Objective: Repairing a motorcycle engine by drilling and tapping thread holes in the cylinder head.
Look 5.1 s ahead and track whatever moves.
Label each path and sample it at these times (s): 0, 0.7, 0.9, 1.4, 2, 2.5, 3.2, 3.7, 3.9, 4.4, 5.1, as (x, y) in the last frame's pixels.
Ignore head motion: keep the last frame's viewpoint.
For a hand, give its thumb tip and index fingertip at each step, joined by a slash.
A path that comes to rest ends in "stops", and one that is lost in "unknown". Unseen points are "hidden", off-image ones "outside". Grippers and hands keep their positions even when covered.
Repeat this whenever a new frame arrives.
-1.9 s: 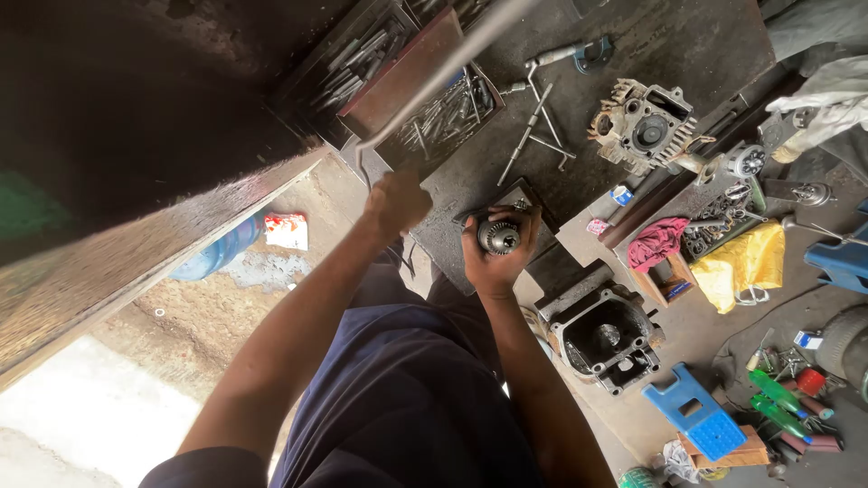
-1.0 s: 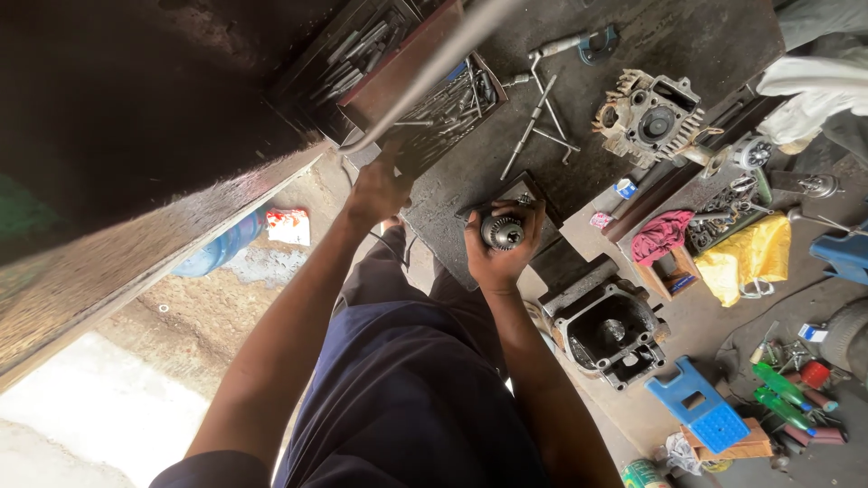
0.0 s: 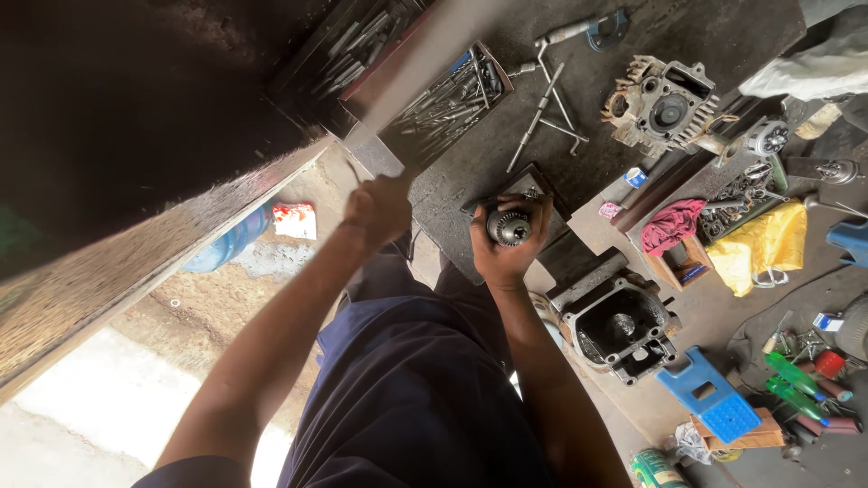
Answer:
electric drill with metal chuck: (509, 225) (513, 225) (511, 223) (513, 222) (516, 223) (518, 226) stops
left hand: (395, 200)/(405, 156) (378, 170)/(396, 139) (391, 167)/(399, 151) (390, 164)/(396, 155) (402, 185)/(416, 144) (413, 185)/(405, 120) (430, 199)/(435, 149) (427, 194)/(420, 147) (452, 174)/(454, 129) (420, 178)/(426, 154) (432, 172)/(454, 135)
right hand: (481, 208)/(502, 208) (485, 208)/(506, 206) (485, 207)/(506, 207) (490, 205)/(509, 203) (490, 206)/(510, 205) (489, 207)/(511, 205) (492, 211)/(518, 210) stops

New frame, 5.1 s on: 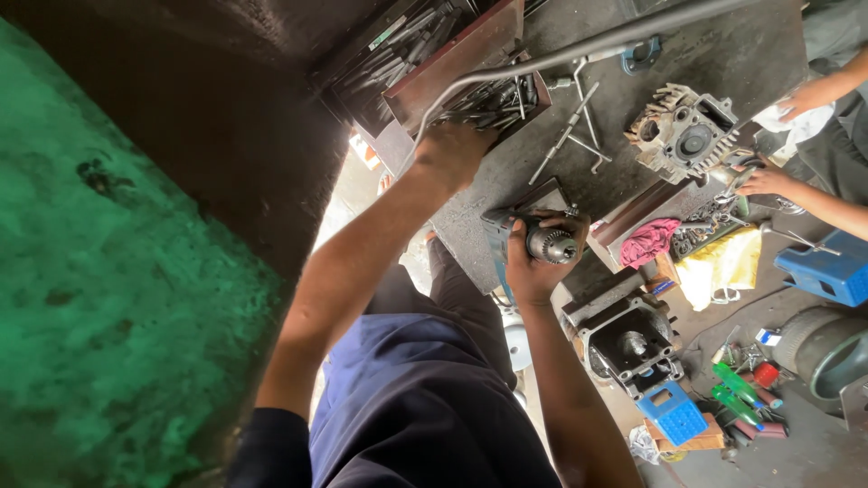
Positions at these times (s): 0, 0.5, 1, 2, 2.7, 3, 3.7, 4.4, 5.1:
red-brown metal box of drill bits: (471, 88) (471, 88) (471, 88) (471, 88) (489, 80) (487, 80) (485, 89) stops
left hand: (458, 170)/(485, 137) (442, 179)/(458, 149) (446, 182)/(455, 132) (460, 171)/(455, 156) (488, 125)/(485, 117) (484, 127)/(480, 117) (457, 149)/(467, 134) (481, 142)/(464, 141) (475, 154)/(472, 157)

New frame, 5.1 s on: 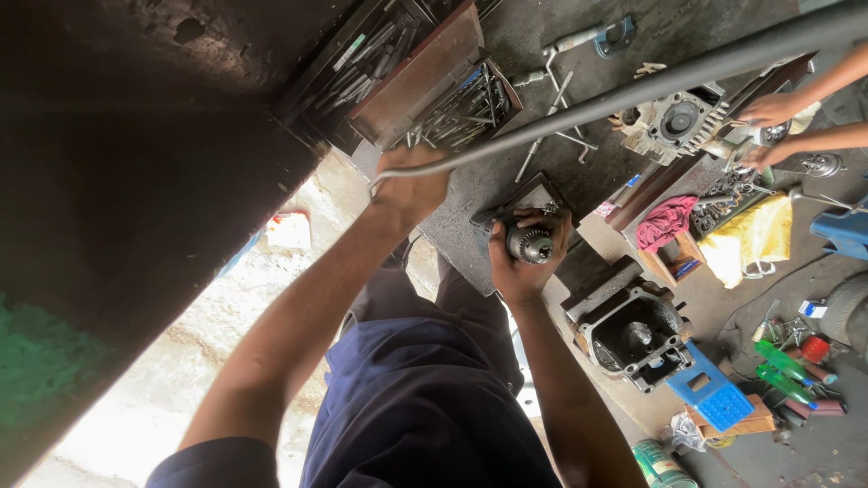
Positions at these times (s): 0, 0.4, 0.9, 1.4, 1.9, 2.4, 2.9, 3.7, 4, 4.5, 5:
red-brown metal box of drill bits: (438, 98) (438, 98) (438, 98) (436, 98) (443, 120) stops
left hand: (440, 162)/(439, 165) (454, 125)/(449, 121) (427, 177)/(416, 174) (458, 150)/(455, 141) (460, 153)/(446, 150) (461, 141)/(456, 137) (466, 153)/(467, 142) (452, 161)/(459, 157) (489, 154)/(495, 150) (484, 152)/(492, 140) (453, 144)/(452, 140)

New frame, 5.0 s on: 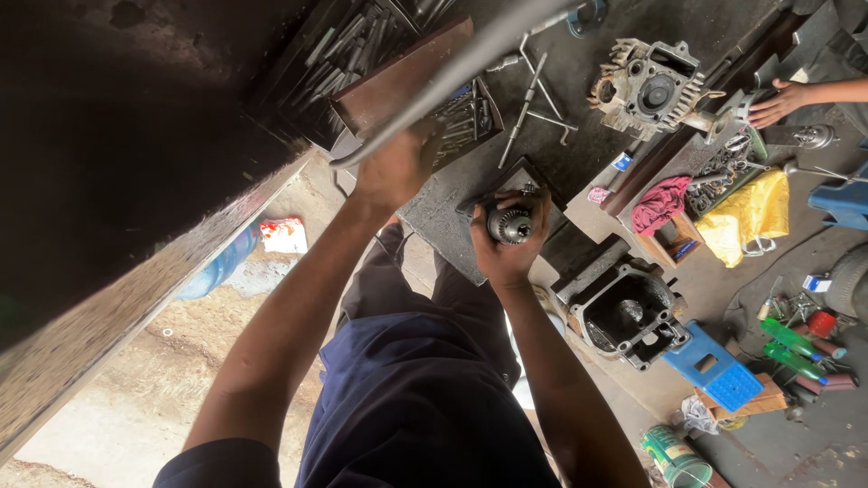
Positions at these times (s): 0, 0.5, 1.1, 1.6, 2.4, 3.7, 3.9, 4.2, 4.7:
left hand: (437, 131)/(436, 127) (421, 154)/(416, 159) (444, 148)/(437, 107) (444, 158)/(434, 122) (436, 186)/(441, 133) (454, 196)/(437, 123) (442, 192)/(431, 130) (452, 198)/(434, 138) (435, 190)/(436, 124)

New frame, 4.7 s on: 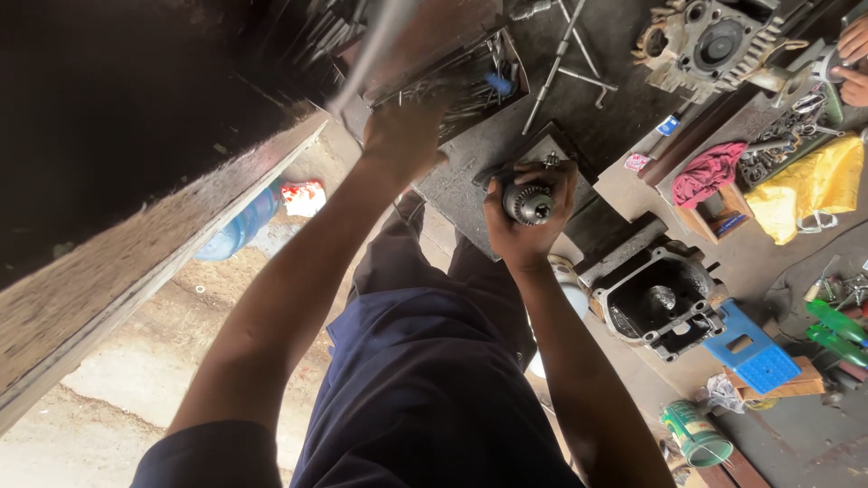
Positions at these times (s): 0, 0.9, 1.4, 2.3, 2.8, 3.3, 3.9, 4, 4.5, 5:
left hand: (449, 164)/(451, 92) (455, 157)/(445, 71) (436, 148)/(420, 82) (473, 172)/(464, 108) (471, 167)/(461, 91) (468, 159)/(464, 98) (472, 159)/(452, 96) (471, 163)/(457, 98) (467, 147)/(431, 83) (474, 174)/(459, 108)

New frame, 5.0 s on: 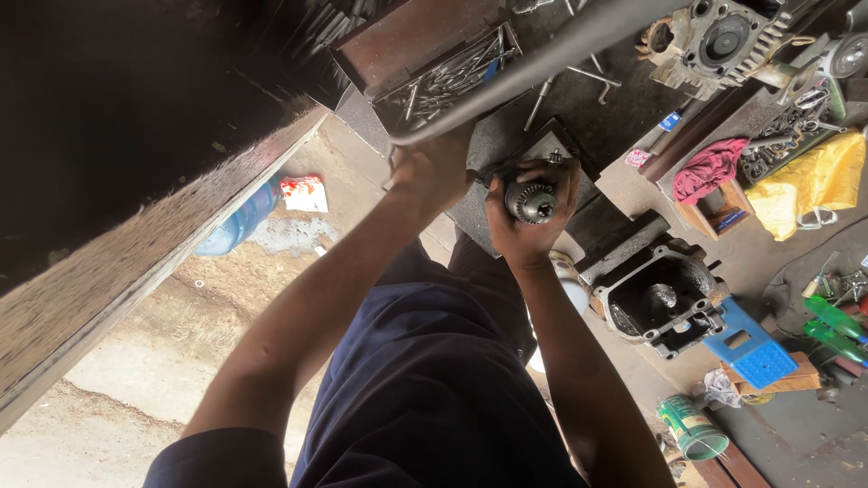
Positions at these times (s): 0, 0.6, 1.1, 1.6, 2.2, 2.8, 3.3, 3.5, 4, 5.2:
small dark metal tool: hidden hidden hidden hidden hidden hidden (390, 91) (358, 19) hidden hidden
left hand: (473, 175)/(458, 107) (445, 164)/(435, 104) (431, 160)/(432, 82) (424, 123)/(445, 64) (397, 148)/(430, 114) (421, 122)/(390, 126) (416, 81)/(409, 83) (385, 7)/outside (420, 124)/(407, 130) (421, 172)/(437, 133)

